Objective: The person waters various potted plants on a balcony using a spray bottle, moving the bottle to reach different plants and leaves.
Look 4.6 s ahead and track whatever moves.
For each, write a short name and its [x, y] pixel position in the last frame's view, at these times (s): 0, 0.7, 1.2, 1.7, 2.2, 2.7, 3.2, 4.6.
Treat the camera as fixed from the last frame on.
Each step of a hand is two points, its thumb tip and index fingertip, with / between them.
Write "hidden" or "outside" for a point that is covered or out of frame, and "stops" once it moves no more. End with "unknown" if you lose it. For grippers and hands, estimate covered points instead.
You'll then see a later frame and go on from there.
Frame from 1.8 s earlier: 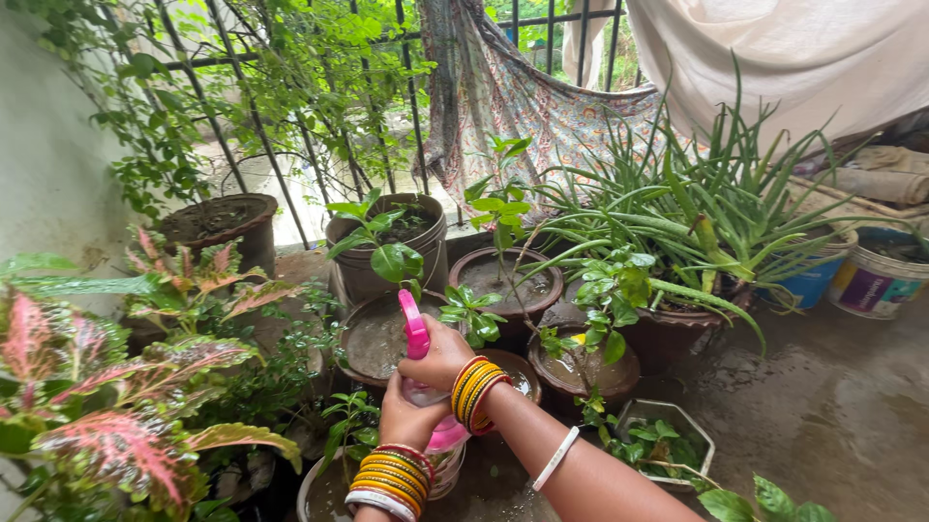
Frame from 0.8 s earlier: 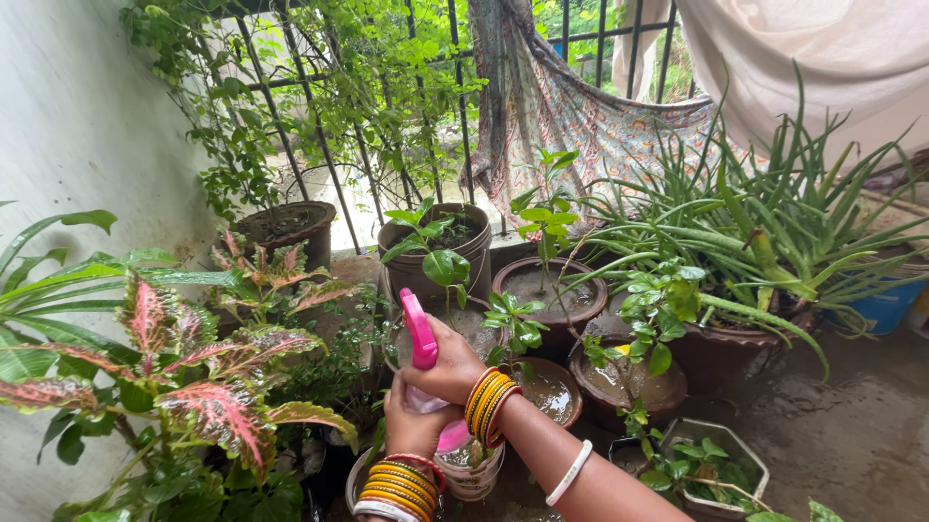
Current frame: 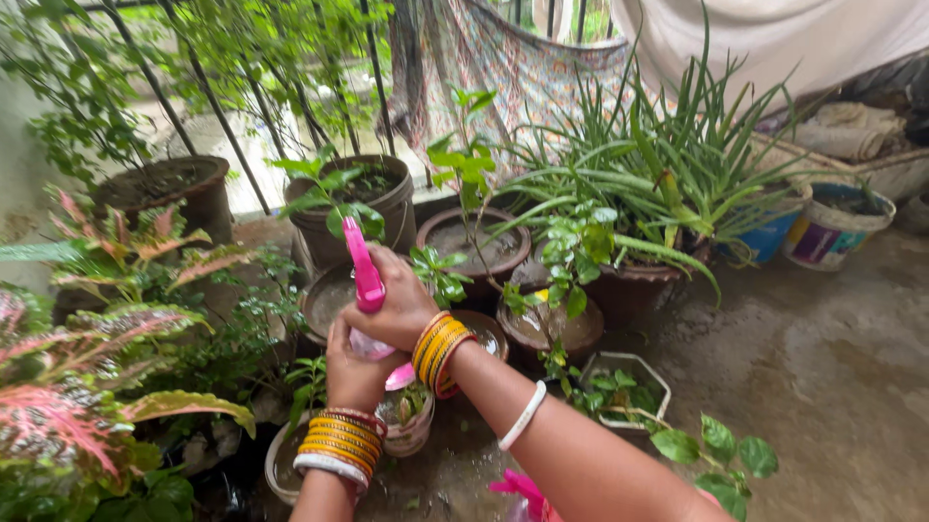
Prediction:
right hand: [344, 311]/[360, 241] [346, 309]/[357, 259] [349, 314]/[359, 277] [348, 316]/[358, 279] [347, 318]/[353, 270] [349, 319]/[363, 281] [350, 316]/[364, 262] [352, 316]/[364, 276]

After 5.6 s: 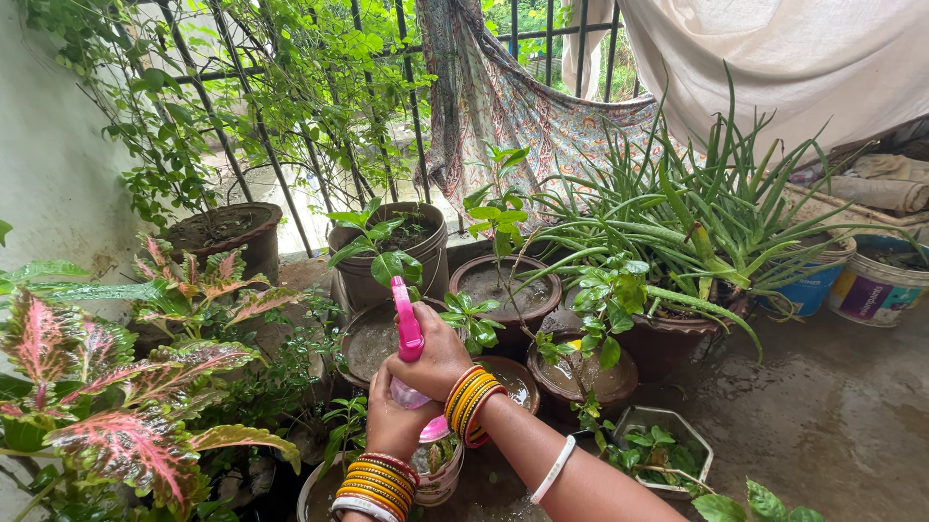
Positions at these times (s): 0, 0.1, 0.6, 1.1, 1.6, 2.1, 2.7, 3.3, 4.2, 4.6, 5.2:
pink spray bottle: [412, 377] [412, 377] [406, 356] [386, 306] [331, 294] [203, 337] [82, 410] [6, 434] [114, 385] [132, 384] [213, 384]
left hand: [447, 402]/[409, 355] [446, 402]/[407, 355] [439, 382]/[396, 339] [406, 314]/[374, 291] [351, 288]/[316, 274] [230, 326]/[192, 307] [105, 394]/[56, 371] [25, 413]/outside [130, 364]/[81, 338] [137, 362]/[99, 329] [228, 366]/[192, 344]
right hand: [388, 362]/[402, 321] [386, 362]/[399, 309] [380, 342]/[387, 292] [356, 286]/[366, 261] [287, 271]/[295, 260] [134, 315]/[160, 307] outside/[29, 376] outside [24, 363]/[76, 344] [51, 365]/[80, 352] [152, 368]/[179, 353]

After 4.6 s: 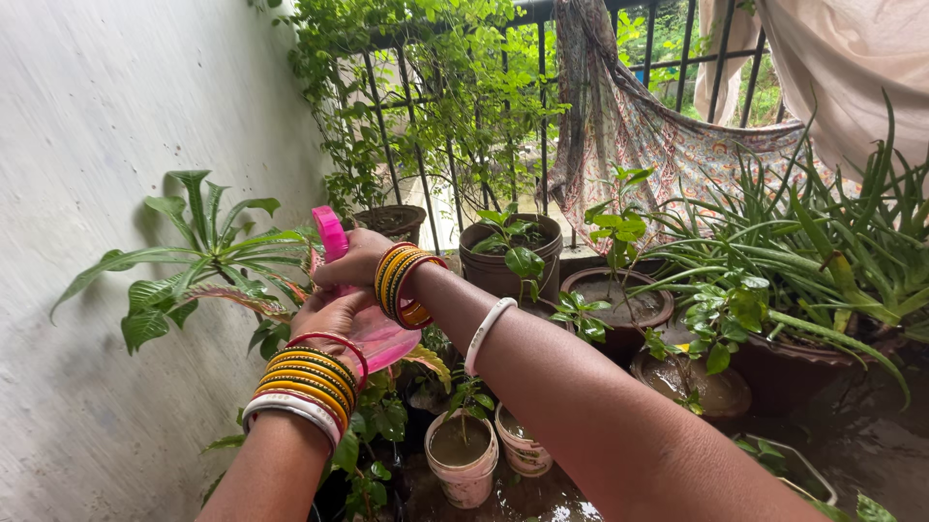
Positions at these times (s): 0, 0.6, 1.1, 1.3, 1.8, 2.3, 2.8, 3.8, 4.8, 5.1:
pink spray bottle: [360, 302] [395, 317] [429, 332] [454, 340] [466, 340] [461, 343] [460, 348] [451, 328] [398, 325] [402, 312]
left hand: [374, 284]/[347, 264] [410, 303]/[384, 288] [447, 321]/[417, 314] [466, 326]/[435, 318] [482, 331]/[457, 319] [476, 336]/[451, 324] [472, 341]/[452, 328] [468, 327]/[444, 309] [295, 321]/[242, 321] [334, 316]/[302, 316]
right hand: [322, 282]/[330, 280] [362, 298]/[373, 294] [393, 323]/[395, 310] [418, 327]/[422, 318] [439, 326]/[442, 310] [438, 330]/[440, 309] [435, 334]/[442, 308] [428, 313]/[435, 280] [362, 328]/[353, 298] [367, 312]/[362, 289]

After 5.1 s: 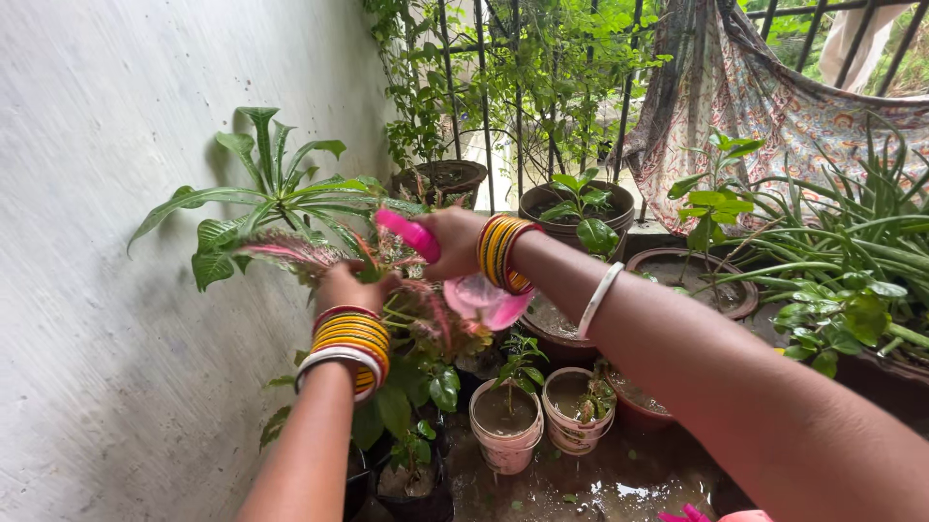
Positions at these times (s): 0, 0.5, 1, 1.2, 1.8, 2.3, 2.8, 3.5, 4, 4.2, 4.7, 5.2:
pink spray bottle: [464, 278] [477, 280] [485, 282] [467, 275] [439, 300] [429, 270] [413, 274] [393, 245] [380, 244] [396, 244] [410, 245] [498, 272]
left hand: [394, 274]/[361, 271] [375, 273]/[357, 263] [363, 268]/[344, 269] [343, 273]/[342, 281] [362, 268]/[356, 269] [327, 261]/[306, 251] [288, 264]/[279, 254] [250, 224]/[206, 190] [276, 242]/[262, 234] [277, 258]/[267, 245] [282, 199]/[272, 198] [433, 291]/[417, 248]
right hand: [429, 275]/[424, 250] [441, 286]/[427, 259] [444, 287]/[435, 258] [427, 277]/[416, 248] [402, 293]/[402, 270] [387, 258]/[381, 234] [362, 272]/[362, 247] [350, 239]/[349, 215] [338, 238]/[341, 218] [355, 239]/[357, 219] [366, 243]/[365, 224] [458, 266]/[456, 245]

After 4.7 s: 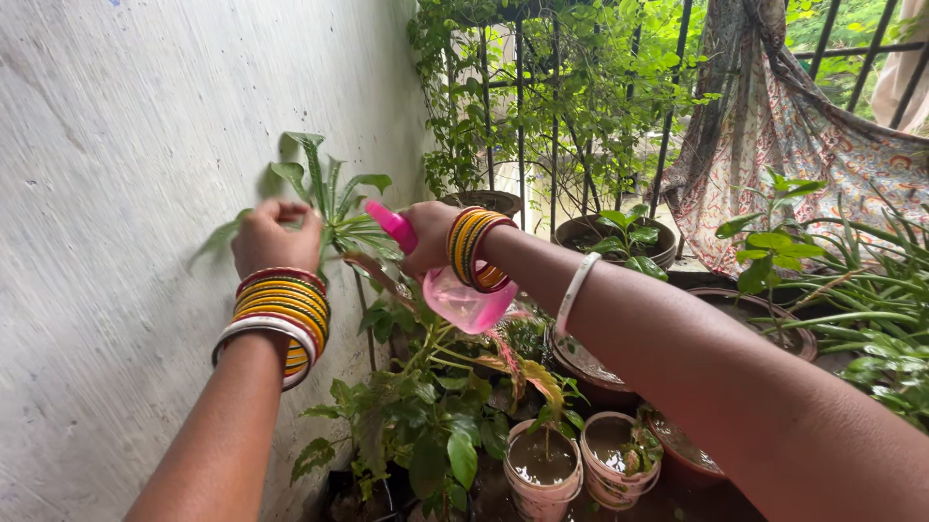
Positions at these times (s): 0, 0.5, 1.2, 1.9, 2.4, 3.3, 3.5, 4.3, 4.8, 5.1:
pink spray bottle: [451, 274] [541, 305] [573, 338] [619, 367] [614, 392] [631, 413] [632, 418] [619, 440] [615, 446] [634, 448]
left hand: [327, 224]/[317, 222] [475, 323]/[460, 278] [509, 328]/[491, 298] [545, 354]/[545, 342] [521, 376]/[508, 363] [532, 383]/[526, 387] [533, 391]/[527, 383] [533, 399]/[526, 391] [525, 396]/[523, 391] [511, 397]/[510, 391]
right hand: [408, 271]/[407, 251] [500, 297]/[497, 275] [536, 332]/[536, 311] [589, 358]/[583, 323] [586, 388]/[581, 353] [603, 406]/[589, 367] [604, 415]/[596, 390] [585, 432]/[575, 403] [583, 439]/[570, 409] [596, 444]/[587, 415]

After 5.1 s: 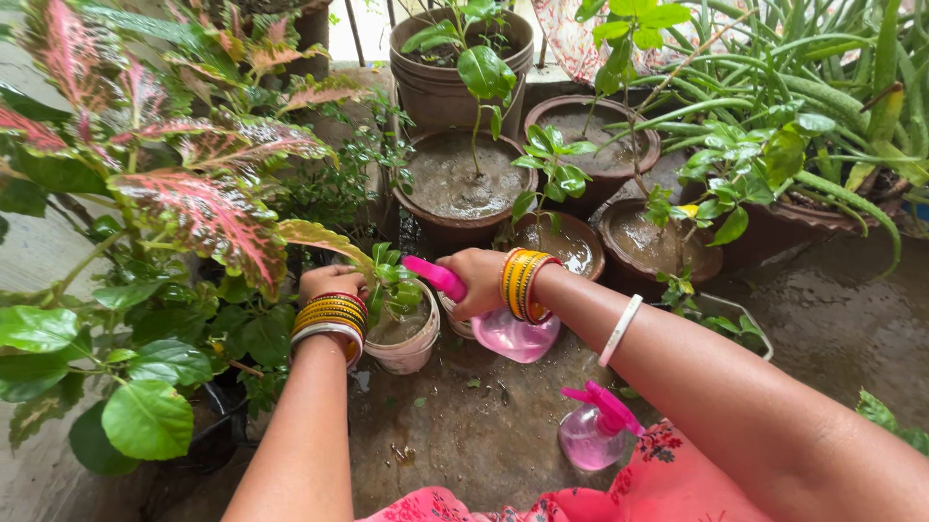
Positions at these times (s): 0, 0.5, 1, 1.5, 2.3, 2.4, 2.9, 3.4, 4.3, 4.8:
pink spray bottle: [496, 312] [485, 323] [487, 313] [493, 319] [507, 309] [511, 300] [576, 248] [575, 235] [600, 254] [608, 266]
left hand: [361, 278]/[360, 271] [365, 281]/[361, 272] [362, 281]/[366, 267] [367, 288]/[368, 255] [387, 268]/[377, 258] [385, 258]/[382, 250] [481, 217]/[488, 208] [525, 186]/[499, 143] [502, 212]/[508, 194] [511, 217]/[515, 198]
right hand: [454, 317]/[445, 285] [450, 326]/[431, 298] [453, 313]/[434, 275] [457, 324]/[439, 293] [469, 309]/[457, 277] [474, 296]/[466, 263] [553, 220]/[565, 193] [559, 206]/[580, 185] [565, 235]/[569, 214] [578, 247]/[585, 237]

